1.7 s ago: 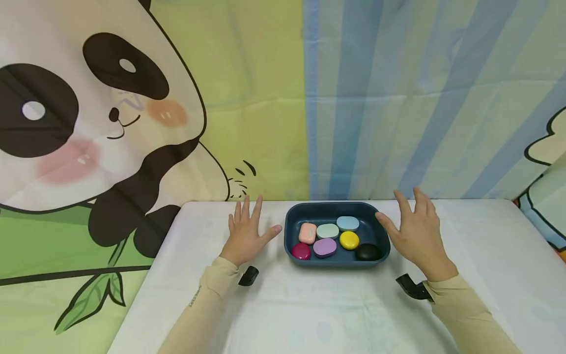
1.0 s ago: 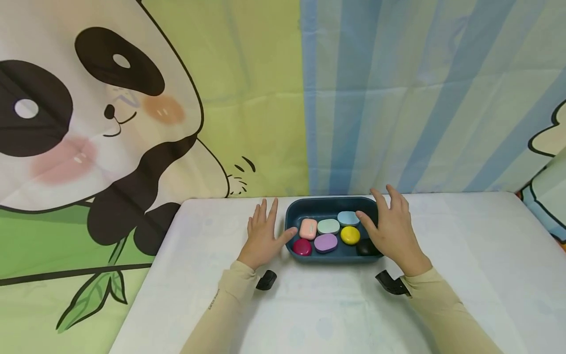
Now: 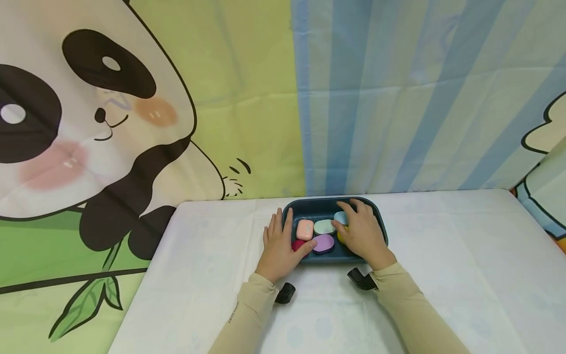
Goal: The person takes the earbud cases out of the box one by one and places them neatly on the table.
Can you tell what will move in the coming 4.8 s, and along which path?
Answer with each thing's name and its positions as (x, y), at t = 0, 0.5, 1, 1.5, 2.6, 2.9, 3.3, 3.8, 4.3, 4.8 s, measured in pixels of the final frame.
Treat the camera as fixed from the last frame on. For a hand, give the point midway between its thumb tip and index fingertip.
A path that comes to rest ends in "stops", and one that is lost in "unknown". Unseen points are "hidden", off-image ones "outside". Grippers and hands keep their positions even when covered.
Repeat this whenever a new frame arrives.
light blue earbud case: (341, 217) (340, 217) (341, 219) (341, 219) (355, 209) (366, 206) (381, 203) (390, 205) (396, 208) (397, 212)
right hand: (335, 212) (332, 217) (336, 221) (336, 219) (349, 207) (359, 204) (374, 202) (384, 202) (389, 206) (391, 212)

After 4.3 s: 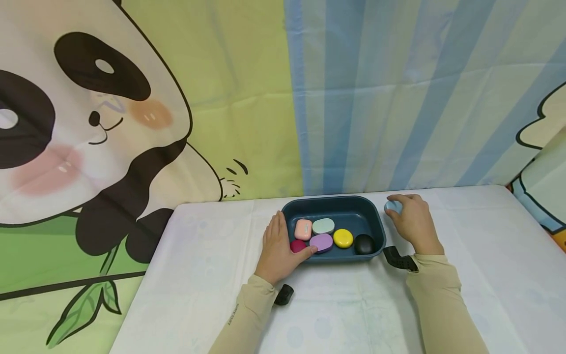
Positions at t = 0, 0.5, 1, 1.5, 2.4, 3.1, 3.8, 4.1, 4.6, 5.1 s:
right hand: (387, 205) (388, 210) (386, 211) (388, 201) (346, 208) (320, 217) (309, 227) (310, 227) (311, 225) (318, 219)

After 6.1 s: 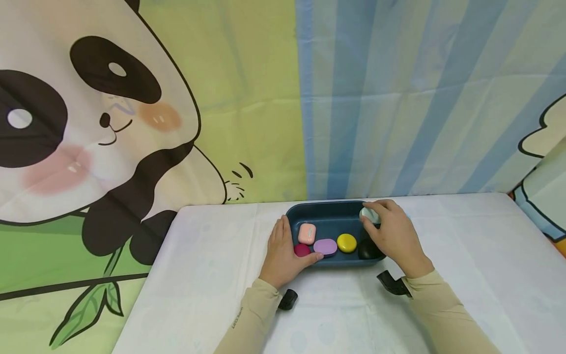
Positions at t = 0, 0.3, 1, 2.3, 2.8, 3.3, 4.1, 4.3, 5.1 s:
mint green earbud case: (369, 215) (379, 214) (402, 213) (420, 215) (419, 215) (425, 218) stops
right hand: (362, 213) (373, 211) (396, 210) (416, 213) (416, 214) (411, 209) (377, 211) (370, 213) (333, 229)

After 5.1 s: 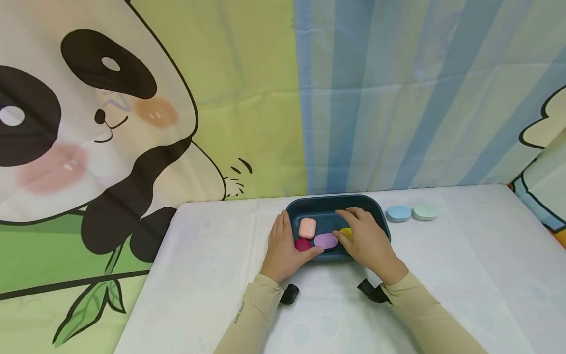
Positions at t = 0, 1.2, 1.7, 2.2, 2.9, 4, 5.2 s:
purple earbud case: (325, 241) (323, 240) (323, 239) (326, 234) (344, 219) (393, 207) (432, 204)
right hand: (334, 224) (315, 244) (315, 242) (319, 237) (335, 221) (385, 207) (430, 202)

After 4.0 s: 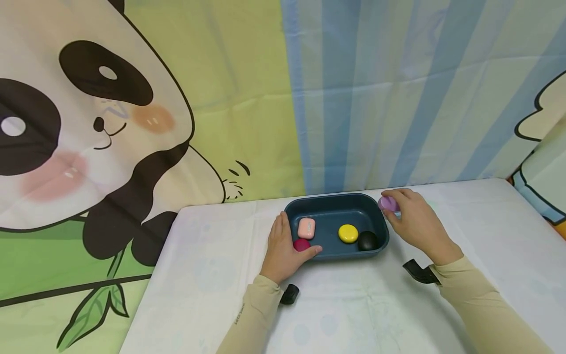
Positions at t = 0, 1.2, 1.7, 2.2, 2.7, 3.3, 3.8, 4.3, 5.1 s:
purple earbud case: (387, 204) (427, 200) (439, 198) (442, 199) (440, 202) (446, 203) stops
right hand: (382, 204) (428, 198) (438, 195) (441, 197) (439, 200) (432, 198) (405, 197) (377, 204) (331, 212)

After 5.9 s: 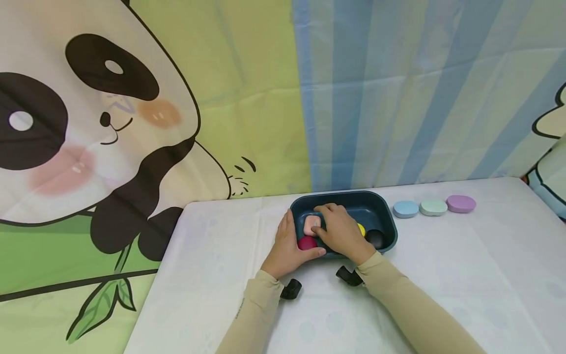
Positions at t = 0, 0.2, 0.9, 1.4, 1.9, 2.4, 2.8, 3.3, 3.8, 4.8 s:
pale pink earbud case: (311, 225) (311, 225) (308, 227) (313, 225) (317, 227) (322, 225) (329, 223) (344, 220) (365, 214) (398, 214)
right hand: (312, 219) (308, 221) (303, 228) (311, 231) (313, 225) (318, 227) (325, 224) (341, 222) (364, 215) (400, 217)

